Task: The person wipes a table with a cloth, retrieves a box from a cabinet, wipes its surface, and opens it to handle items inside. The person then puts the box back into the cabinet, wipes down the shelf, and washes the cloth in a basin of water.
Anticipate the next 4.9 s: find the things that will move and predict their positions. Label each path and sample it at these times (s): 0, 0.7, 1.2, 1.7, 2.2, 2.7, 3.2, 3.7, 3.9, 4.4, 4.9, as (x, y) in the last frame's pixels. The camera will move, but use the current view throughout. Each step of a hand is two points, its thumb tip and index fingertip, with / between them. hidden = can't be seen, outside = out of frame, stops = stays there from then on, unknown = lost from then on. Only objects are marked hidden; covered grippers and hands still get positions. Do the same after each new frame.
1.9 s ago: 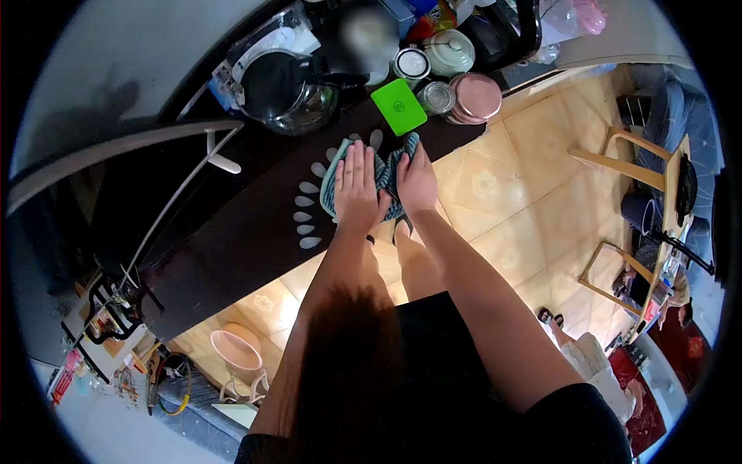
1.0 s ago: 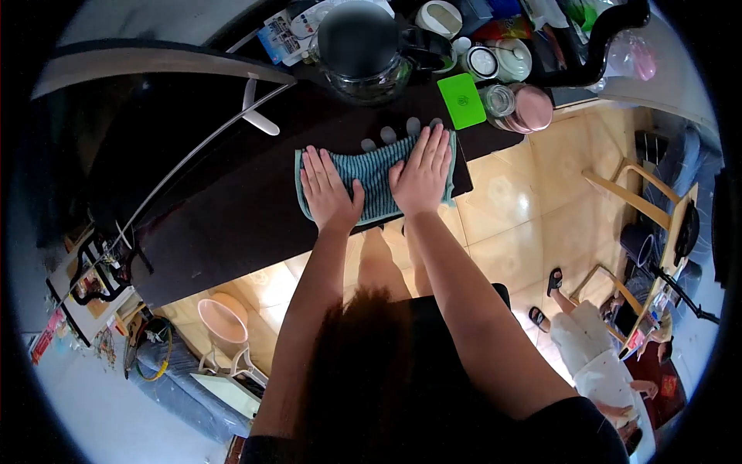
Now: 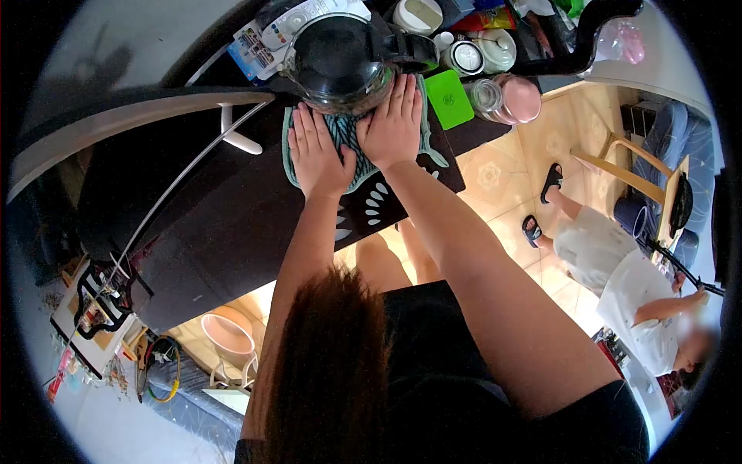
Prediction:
teal striped cloth: (351, 137) (353, 138) (354, 138) (355, 136) (353, 138) (375, 178) (353, 149) stops
left hand: (340, 144)/(311, 106) (341, 142)/(314, 105) (339, 143)/(312, 105) (337, 142)/(314, 107) (334, 144)/(312, 110) (362, 192)/(334, 161) (340, 161)/(328, 121) (340, 158)/(327, 118) (340, 154)/(327, 119) stops

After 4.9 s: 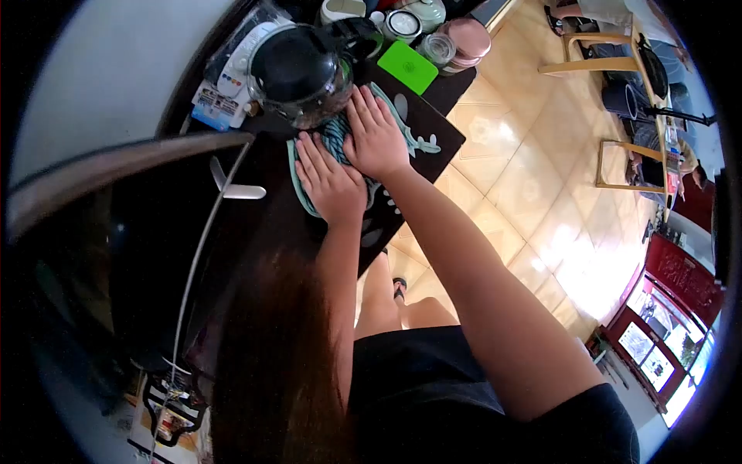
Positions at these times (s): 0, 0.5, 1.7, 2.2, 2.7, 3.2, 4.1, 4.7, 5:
teal striped cloth: (344, 151) (383, 185) (395, 146) (391, 143) (386, 152) (382, 152) (320, 227) (314, 223) (279, 203)
left hand: (339, 158)/(312, 133) (371, 193)/(350, 160) (389, 157)/(374, 120) (390, 153)/(370, 124) (384, 156)/(359, 119) (381, 158)/(348, 134) (326, 239)/(289, 229) (297, 238)/(266, 247) (255, 215)/(223, 220)
right hand: (346, 135)/(351, 96) (392, 169)/(407, 130) (400, 137)/(404, 99) (394, 148)/(387, 102) (387, 152)/(367, 108) (381, 130)/(357, 99) (314, 208)/(286, 179) (321, 188)/(312, 154) (277, 164)/(270, 128)

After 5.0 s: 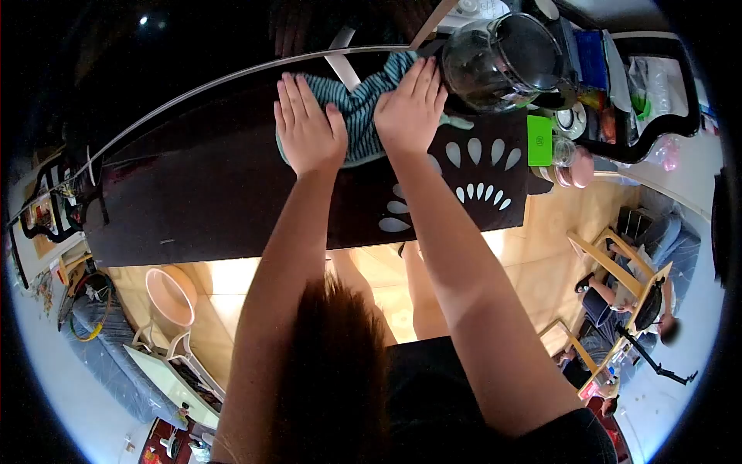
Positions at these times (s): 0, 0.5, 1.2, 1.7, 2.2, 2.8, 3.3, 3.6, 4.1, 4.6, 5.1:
teal striped cloth: (359, 116) (358, 106) (352, 197) (294, 148) (218, 151) (132, 228) (121, 233) (115, 231) (99, 219) (96, 213) (94, 210)
left hand: (329, 102)/(298, 74) (337, 90)/(329, 57) (336, 192)/(299, 167) (289, 148)/(257, 122) (211, 148)/(184, 132) (127, 228)/(114, 228) (116, 234)/(107, 235) (111, 234)/(103, 235) (97, 220)/(89, 220) unknown
right hand: (392, 89)/(423, 61) (373, 81)/(358, 60) (367, 186)/(379, 149) (299, 135)/(305, 93) (218, 134)/(221, 95) (126, 219)/(115, 197) (115, 223)/(107, 203) (110, 223)/(101, 203) (96, 211)/(90, 191) (92, 205)/(85, 187) (92, 202)/(86, 185)

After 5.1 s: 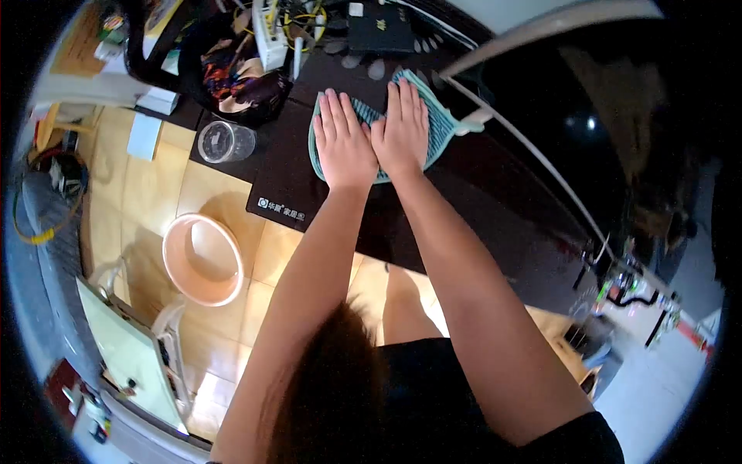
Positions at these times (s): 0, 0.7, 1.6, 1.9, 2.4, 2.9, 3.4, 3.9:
teal striped cloth: (374, 130) (431, 240) (485, 265) (493, 265) (502, 259) (521, 240) (524, 239) (507, 261)
left hand: (369, 125)/(340, 97) (427, 228)/(437, 196) (484, 257)/(502, 234) (491, 259)/(510, 236) (498, 254)/(514, 232) (516, 234)/(531, 214) (518, 233)/(533, 210) (503, 256)/(521, 236)
right hand: (381, 117)/(396, 84) (451, 233)/(479, 232) (502, 265)/(517, 279) (504, 259)/(525, 265) (512, 250)/(533, 252) (530, 232)/(549, 235) (535, 230)/(551, 234) (517, 253)/(535, 250)

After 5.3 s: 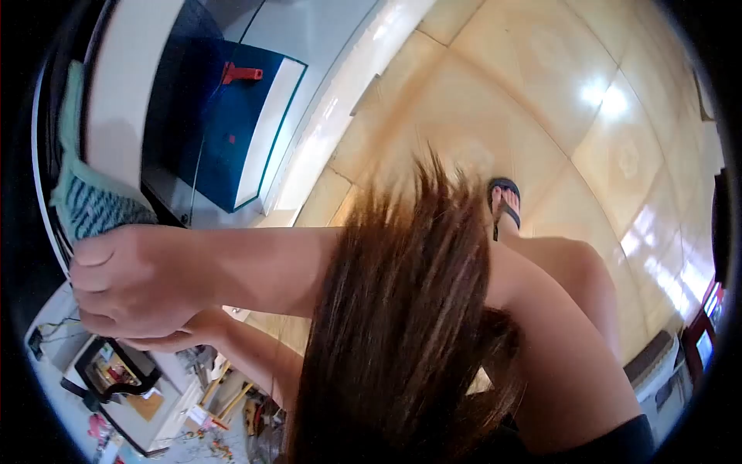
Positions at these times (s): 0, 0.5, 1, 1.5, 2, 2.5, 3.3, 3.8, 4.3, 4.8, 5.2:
teal striped cloth: (102, 209) (267, 232) (285, 187) (293, 165) (316, 115) (341, 78) (296, 146) (314, 122) (326, 95) (322, 99) (302, 136)
left hand: (148, 294)/(127, 280) (242, 236)/(226, 219) (275, 192)/(252, 190) (300, 178)/(276, 170) (312, 128)/(300, 112) (330, 94)/(322, 75) (291, 165)/(284, 165) (308, 138)/(294, 121) (322, 114)/(311, 89) (321, 120)/(312, 93) (300, 159)/(282, 143)
right hand: (113, 324)/(104, 308) (275, 224)/(255, 220) (297, 160)/(275, 160) (302, 167)/(275, 169) (330, 113)/(301, 111) (349, 73)/(328, 55) (311, 160)/(286, 154) (331, 117)/(304, 109) (344, 86)/(320, 75) (336, 91)/(317, 74) (317, 125)/(299, 113)

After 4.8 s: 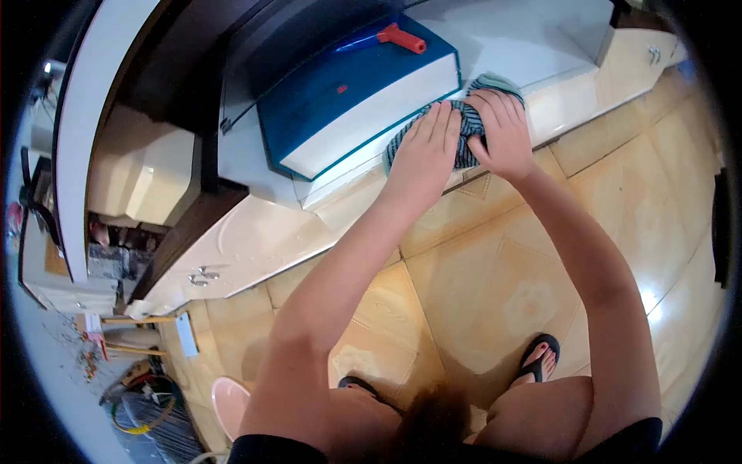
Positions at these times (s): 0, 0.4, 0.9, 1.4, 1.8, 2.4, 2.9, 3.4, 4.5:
teal striped cloth: (459, 128) (411, 151) (334, 197) (360, 187) (358, 189) (360, 188) (366, 180) (374, 272) (339, 243)
blue plastic fan with red handle: (376, 39) (376, 39) (376, 39) (376, 39) (376, 39) (443, 10) (476, 15) (486, 21) (452, 21)
left hand: (442, 149)/(454, 113) (387, 176)/(385, 144) (339, 205)/(321, 180) (341, 200)/(327, 174) (338, 202)/(326, 174) (338, 199)/(327, 172) (339, 198)/(334, 183) (371, 252)/(372, 242) (323, 205)/(287, 171)
right hand: (476, 132)/(471, 99) (434, 152)/(429, 120) (363, 196)/(335, 173) (344, 142)/(342, 137) (400, 36)/(422, 19) (479, 18)/(492, 19) (534, 45)/(547, 48) (562, 59)/(575, 66) (488, 46)/(489, 29)

